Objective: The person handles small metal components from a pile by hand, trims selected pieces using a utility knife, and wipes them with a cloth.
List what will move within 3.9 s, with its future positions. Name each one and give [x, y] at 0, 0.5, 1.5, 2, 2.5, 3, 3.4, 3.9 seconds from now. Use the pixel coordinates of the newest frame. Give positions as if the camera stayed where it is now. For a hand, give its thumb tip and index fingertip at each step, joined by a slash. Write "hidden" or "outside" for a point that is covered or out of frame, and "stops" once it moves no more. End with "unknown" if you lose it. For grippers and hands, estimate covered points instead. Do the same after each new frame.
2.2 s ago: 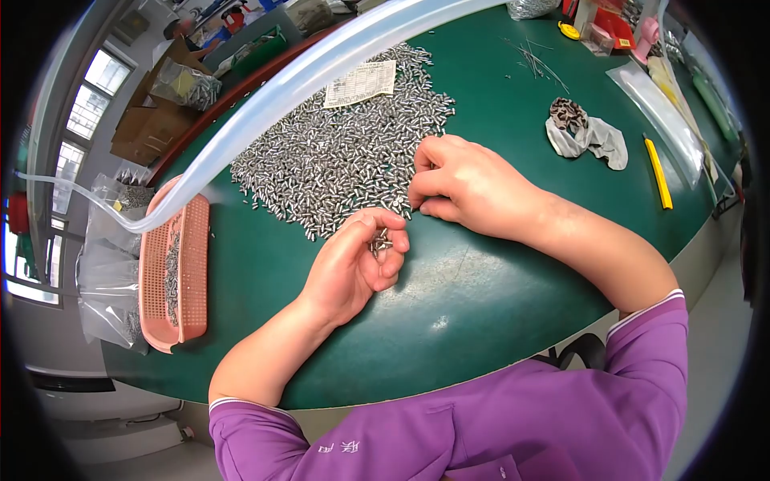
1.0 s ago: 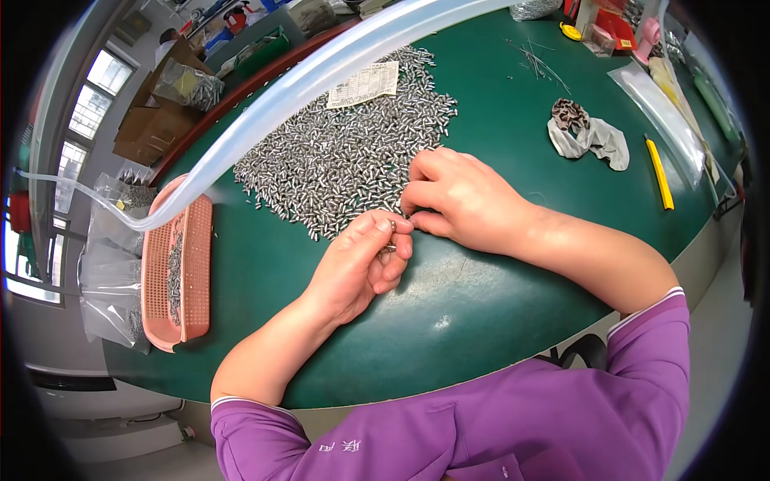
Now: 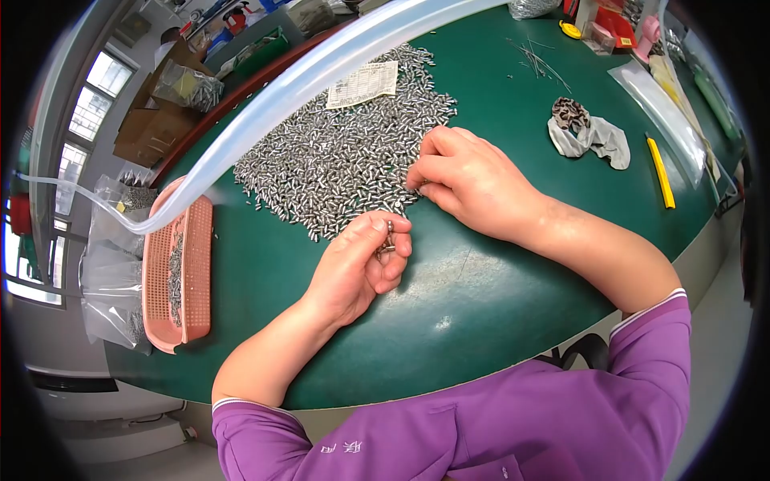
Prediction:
left hand: [380, 218]/[404, 225] [387, 223]/[401, 222] [384, 224]/[404, 219] [382, 222]/[398, 221] [395, 227]/[402, 220] [387, 221]/[404, 224] [387, 222]/[403, 220] [392, 228]/[402, 220]
right hand: [428, 190]/[420, 183] [430, 204]/[427, 195] [426, 207]/[419, 197] [430, 207]/[424, 199] [411, 216]/[407, 208] [433, 181]/[426, 174] [433, 199]/[427, 189] [409, 210]/[403, 203]

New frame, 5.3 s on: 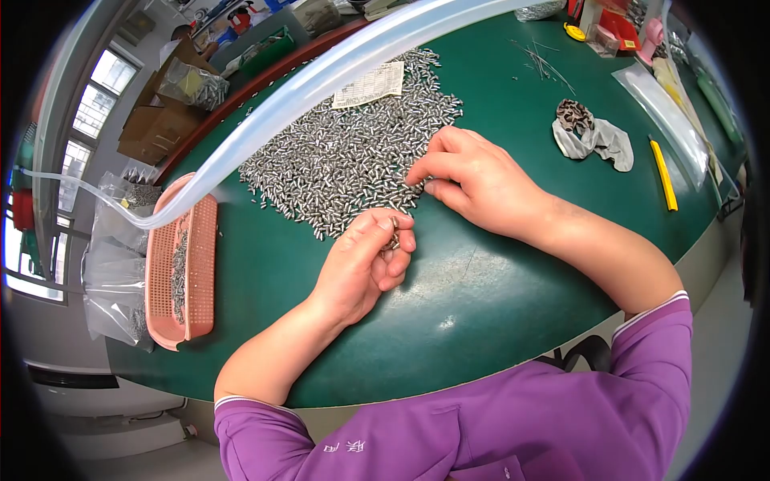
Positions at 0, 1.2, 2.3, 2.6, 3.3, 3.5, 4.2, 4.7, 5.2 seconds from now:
left hand: [388, 217]/[407, 219] [398, 222]/[406, 223] [399, 225]/[408, 218] [394, 220]/[404, 221] [392, 226]/[401, 220] [398, 228]/[406, 220] [392, 220]/[404, 223] [379, 214]/[394, 222] [158, 216]/[167, 217]
right hand: [430, 189]/[422, 183] [415, 216]/[413, 207] [412, 224]/[406, 214] [420, 216]/[405, 209] [432, 206]/[427, 196] [410, 217]/[409, 210] [420, 217]/[409, 209] [428, 205]/[417, 195] [425, 219]/[404, 211]

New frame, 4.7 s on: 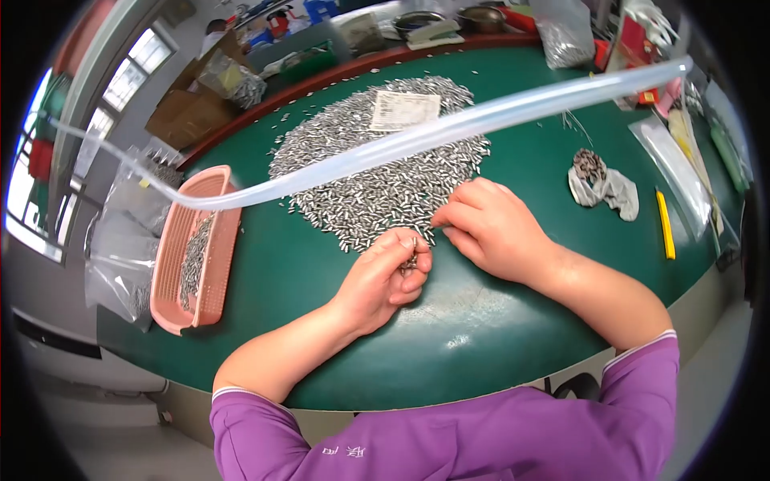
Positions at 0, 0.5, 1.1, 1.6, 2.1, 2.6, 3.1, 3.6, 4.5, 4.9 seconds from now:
yellow utility knife: [665, 224] [665, 224] [665, 224] [666, 222] [583, 363] [502, 391] [467, 383] [461, 380] [658, 238] [660, 241]
grey cloth with leopard-print cuff: [603, 186] [603, 186] [603, 186] [603, 186] [603, 186] [603, 186] [603, 186] [603, 186] [603, 186] [589, 178]
small silver metal component: hidden hidden hidden [434, 360] [431, 356] [428, 354] [434, 360] [435, 360] [394, 346] [345, 345]
left hand: [409, 235]/[421, 244] [189, 200]/[198, 203] [188, 269]/[190, 271] [425, 365]/[427, 362] [418, 361]/[421, 354] [419, 357]/[420, 353] [422, 365]/[421, 364] [422, 364]/[422, 363] [387, 348]/[390, 349] [341, 349]/[335, 335]
right hand: [453, 233]/[445, 224] [449, 245]/[432, 236] [493, 256]/[483, 244] [665, 223]/[672, 219] [589, 380]/[583, 355] [510, 411]/[508, 375] [489, 412]/[474, 375] [486, 414]/[470, 373] [657, 259]/[663, 228] [600, 193]/[597, 169]

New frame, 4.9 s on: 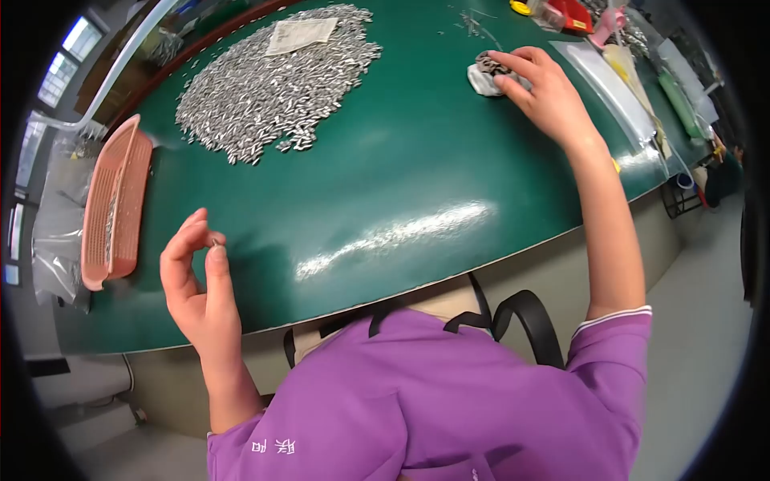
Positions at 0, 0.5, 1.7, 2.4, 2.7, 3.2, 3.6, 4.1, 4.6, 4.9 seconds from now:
grey cloth with leopard-print cuff: [496, 75] [309, 269] [480, 84] stops
small silver metal component: [217, 243] [194, 263] [273, 138] hidden hidden hidden hidden hidden hidden hidden
left hand: [214, 248]/[204, 231] [192, 265]/[185, 257] [268, 137]/[280, 126] [284, 142]/[298, 137] [284, 143]/[295, 141] [278, 139]/[289, 139] [274, 143]/[291, 135] [283, 139]/[295, 139] [275, 131]/[293, 143] [278, 132]/[293, 141]
right hand: [504, 79]/[499, 58] [297, 296]/[272, 267] [338, 106]/[336, 98] [298, 140]/[293, 128] [296, 142]/[291, 130] [307, 116]/[302, 108] [341, 102]/[340, 96] [325, 116]/[324, 108] [301, 133]/[290, 121] [309, 123]/[299, 114]

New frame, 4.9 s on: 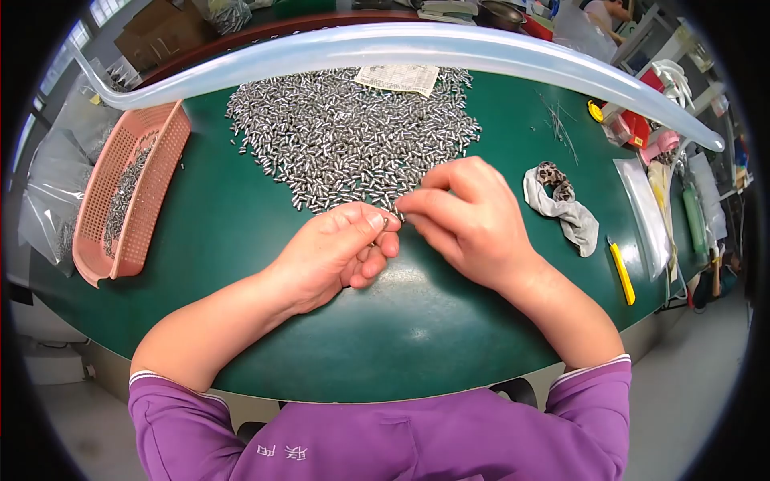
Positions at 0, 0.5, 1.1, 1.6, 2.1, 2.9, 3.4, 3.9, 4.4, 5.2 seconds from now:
handful of small metal components: [372, 244] hidden hidden hidden [374, 227] [373, 227] [373, 227] [373, 227] [374, 227] [370, 239]
left hand: [381, 211]/[393, 225] [382, 222]/[395, 217] [385, 220]/[394, 225] [383, 220]/[396, 225] [390, 227]/[397, 222] [384, 226]/[393, 221] [391, 228]/[399, 230] [391, 225]/[398, 230] [384, 228]/[398, 221] [387, 221]/[397, 231]
right hand: [420, 215]/[415, 203] [428, 200]/[428, 191] [409, 227]/[401, 213] [433, 208]/[429, 197] [405, 228]/[398, 220] [431, 206]/[424, 194] [413, 221]/[415, 209] [410, 228]/[407, 216] [424, 214]/[419, 201] [420, 215]/[414, 204]

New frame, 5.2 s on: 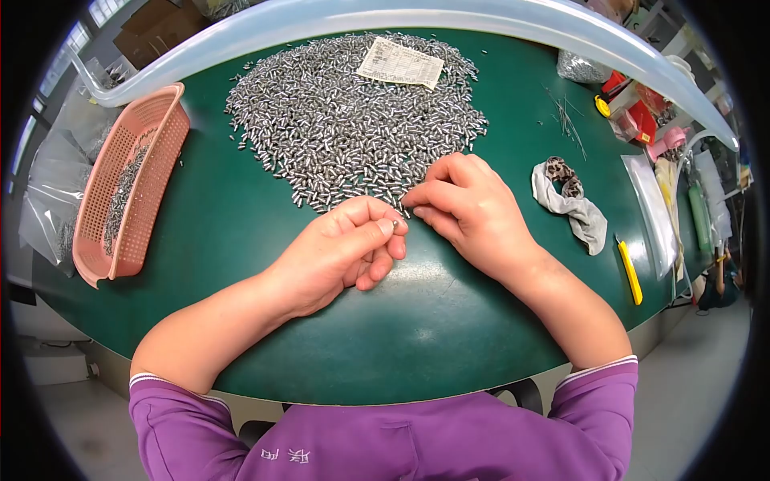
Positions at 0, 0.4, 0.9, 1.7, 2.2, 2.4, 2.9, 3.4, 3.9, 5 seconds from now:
right hand: [426, 212]/[419, 200] [429, 211]/[428, 201] [419, 217]/[415, 205] [410, 237]/[409, 221] [421, 215]/[419, 202] [423, 213]/[424, 202] [414, 221]/[410, 206] [426, 207]/[425, 198] [437, 217]/[434, 204] [412, 220]/[410, 208]

